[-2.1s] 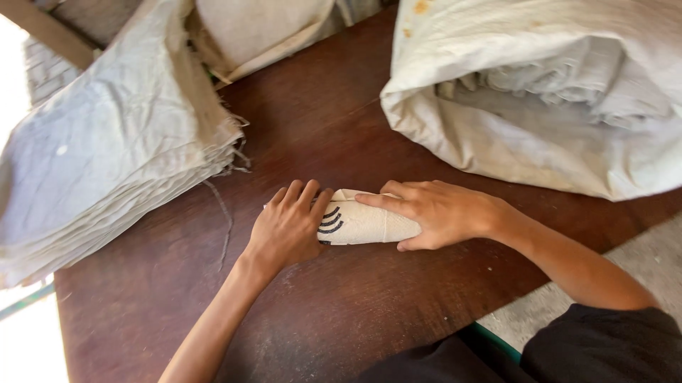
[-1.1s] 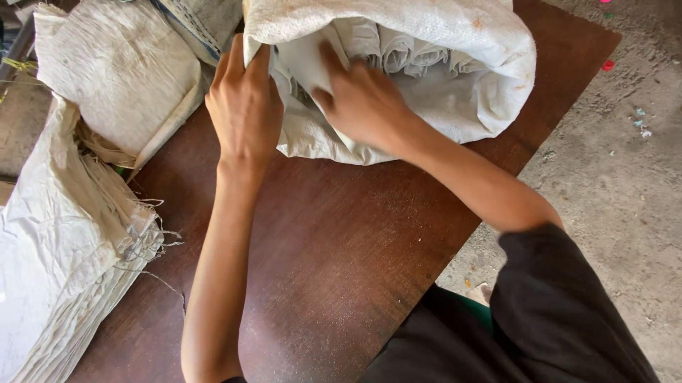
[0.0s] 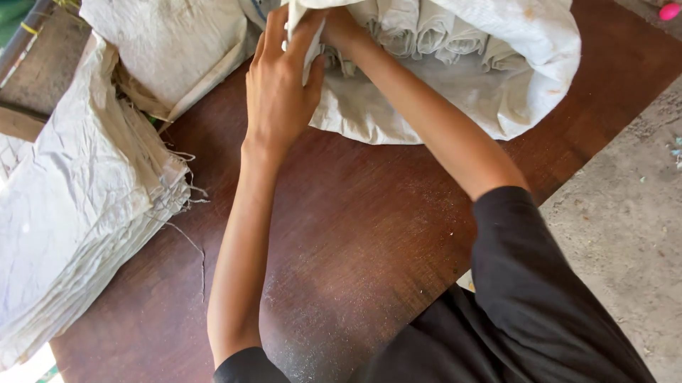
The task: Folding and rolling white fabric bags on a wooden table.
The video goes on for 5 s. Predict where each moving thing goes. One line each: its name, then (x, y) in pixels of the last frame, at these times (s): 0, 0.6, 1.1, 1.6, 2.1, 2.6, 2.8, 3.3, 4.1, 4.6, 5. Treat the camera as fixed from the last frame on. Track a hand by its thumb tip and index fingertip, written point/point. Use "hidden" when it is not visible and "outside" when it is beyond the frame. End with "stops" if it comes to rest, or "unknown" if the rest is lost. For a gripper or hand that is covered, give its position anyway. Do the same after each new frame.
plain white fabric bag: (64, 191) (64, 191) (64, 191) (64, 191) (61, 195) (70, 190) (116, 170) (228, 175) (229, 191) (223, 196) (229, 193)
large white woven sack with rust stains: (437, 48) (414, 67) (409, 66) (256, 133) stops
small brown leaf scrap: hidden hidden hidden outside outside outside outside outside (211, 308) (39, 351) (39, 351)
left hand: (314, 60)/(317, 12) (284, 152)/(273, 116) (266, 209)/(256, 179) (143, 236)/(102, 212) (136, 240)/(104, 223) (118, 245)/(108, 239) (126, 247)/(113, 239) (47, 310)/(85, 279) (235, 301)/(232, 293) outside (101, 313)/(104, 300)
right hand: (301, 26)/(299, 22) (296, 197)/(273, 154) (290, 93)/(289, 44) (208, 180)/(160, 147) (116, 163)/(87, 167) (77, 140)/(52, 134) (144, 126)/(133, 126) (349, 171)/(338, 163) (283, 235)/(272, 228) (283, 241)/(272, 234) (281, 240)/(269, 233)

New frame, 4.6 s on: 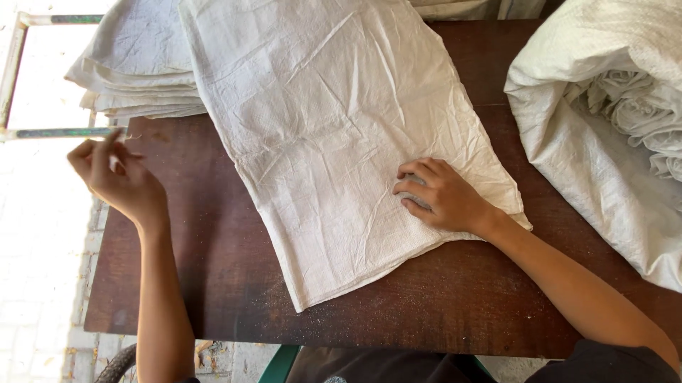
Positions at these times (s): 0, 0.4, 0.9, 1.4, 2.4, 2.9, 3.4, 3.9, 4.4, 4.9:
plain white fabric bag: (341, 122) (345, 123) (346, 123) (349, 120) (360, 152) (410, 200) (385, 203) (434, 227) (448, 160) (439, 138)
left hand: (123, 150)/(126, 129) (214, 143)/(223, 135) (175, 138)/(138, 125) (244, 141)/(218, 127) (231, 165)/(226, 156) (133, 189)/(98, 168) (277, 203)/(269, 150) (335, 161)/(363, 147) (445, 169)/(438, 123) (424, 174)/(435, 110)
right hand: (404, 205)/(399, 193) (402, 203)/(398, 190) (404, 203)/(399, 191) (448, 101)/(462, 67) (494, 154)/(504, 118) (586, 113)/(627, 81) (496, 168)/(508, 128) (490, 221)/(483, 167) (482, 163)/(503, 133) (421, 263)/(415, 206)

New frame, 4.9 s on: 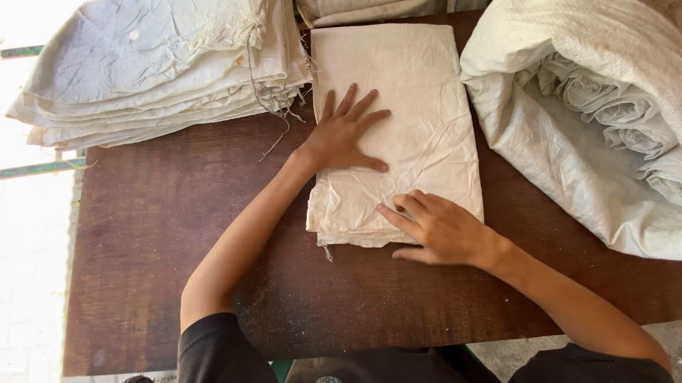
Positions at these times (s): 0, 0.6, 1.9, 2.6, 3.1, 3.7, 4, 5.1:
plain white fabric bag: (394, 138) (388, 129) (379, 152) (372, 148) (375, 147) (370, 147) (377, 146) (365, 163)
left hand: (385, 175)/(388, 111) (366, 260)/(385, 206) (352, 236)/(388, 207) (366, 216)/(353, 194) (377, 230)/(373, 185) (372, 210)/(355, 180) (368, 221)/(362, 176) (373, 217)/(360, 185)
right hand: (394, 264)/(380, 208) (398, 217)/(387, 204) (404, 218)/(400, 209) (392, 231)/(395, 197) (391, 217)/(385, 197) (385, 226)/(380, 185) (390, 211)/(384, 180) (398, 220)/(395, 185)

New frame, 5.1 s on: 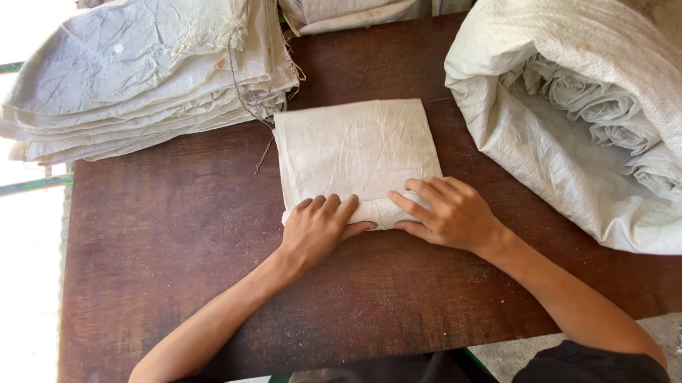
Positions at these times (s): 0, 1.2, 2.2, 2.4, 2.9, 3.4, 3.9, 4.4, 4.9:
plain white fabric bag: (360, 172) (359, 202) (362, 217) (359, 212) (364, 220) (366, 204) (377, 200) (370, 198) (369, 200)
left hand: (369, 225)/(356, 195) (370, 244)/(353, 202) (369, 254)/(355, 201) (368, 243)/(346, 199) (370, 224)/(352, 194) (365, 218)/(361, 195) (371, 231)/(366, 177) (373, 226)/(370, 172) (374, 221)/(370, 173)
right hand: (395, 228)/(390, 193) (399, 241)/(404, 202) (399, 243)/(401, 215) (393, 256)/(388, 198) (395, 254)/(384, 187) (392, 230)/(399, 184) (398, 228)/(396, 173) (395, 226)/(394, 173) (397, 220)/(396, 173)

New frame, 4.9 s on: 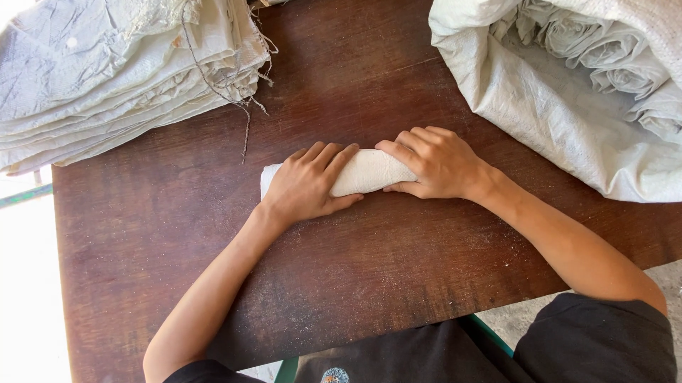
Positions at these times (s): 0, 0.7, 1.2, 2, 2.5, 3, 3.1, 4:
plain white fabric bag: (355, 173) (357, 171) (357, 173) (358, 174) (358, 172) (361, 169) (368, 164) (620, 67)
large white woven sack with rust stains: (570, 59) (570, 59) (570, 59) (570, 59) (570, 59) (570, 59) (570, 59) (661, 62)
left hand: (361, 195)/(352, 145) (362, 183)/(357, 146) (356, 177)/(358, 151) (342, 177)/(357, 146) (342, 176)/(356, 146) (361, 197)/(361, 141) (364, 188)/(365, 136) outside
right hand: (386, 191)/(380, 143) (383, 189)/(381, 143) (387, 182)/(384, 146) (392, 178)/(383, 146) (392, 185)/(373, 158) (396, 191)/(378, 143) (403, 186)/(387, 139) (625, 114)/(668, 56)

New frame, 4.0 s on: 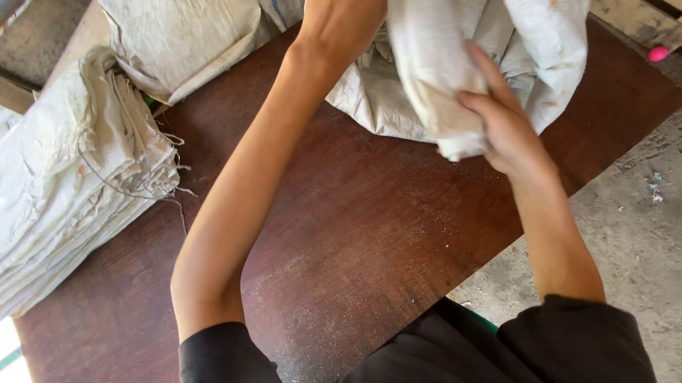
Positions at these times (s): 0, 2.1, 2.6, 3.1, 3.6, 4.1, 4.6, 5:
white fabric bag with drawstring hem: (43, 165) (43, 165) (43, 165) (43, 165) (43, 165) (43, 165) (12, 194) (34, 191)
large white woven sack with rust stains: (469, 48) (431, 28) (428, 33) (425, 37) (377, 59) (359, 58) (339, 60) (339, 60)
left hand: outside/(365, 9) outside unknown

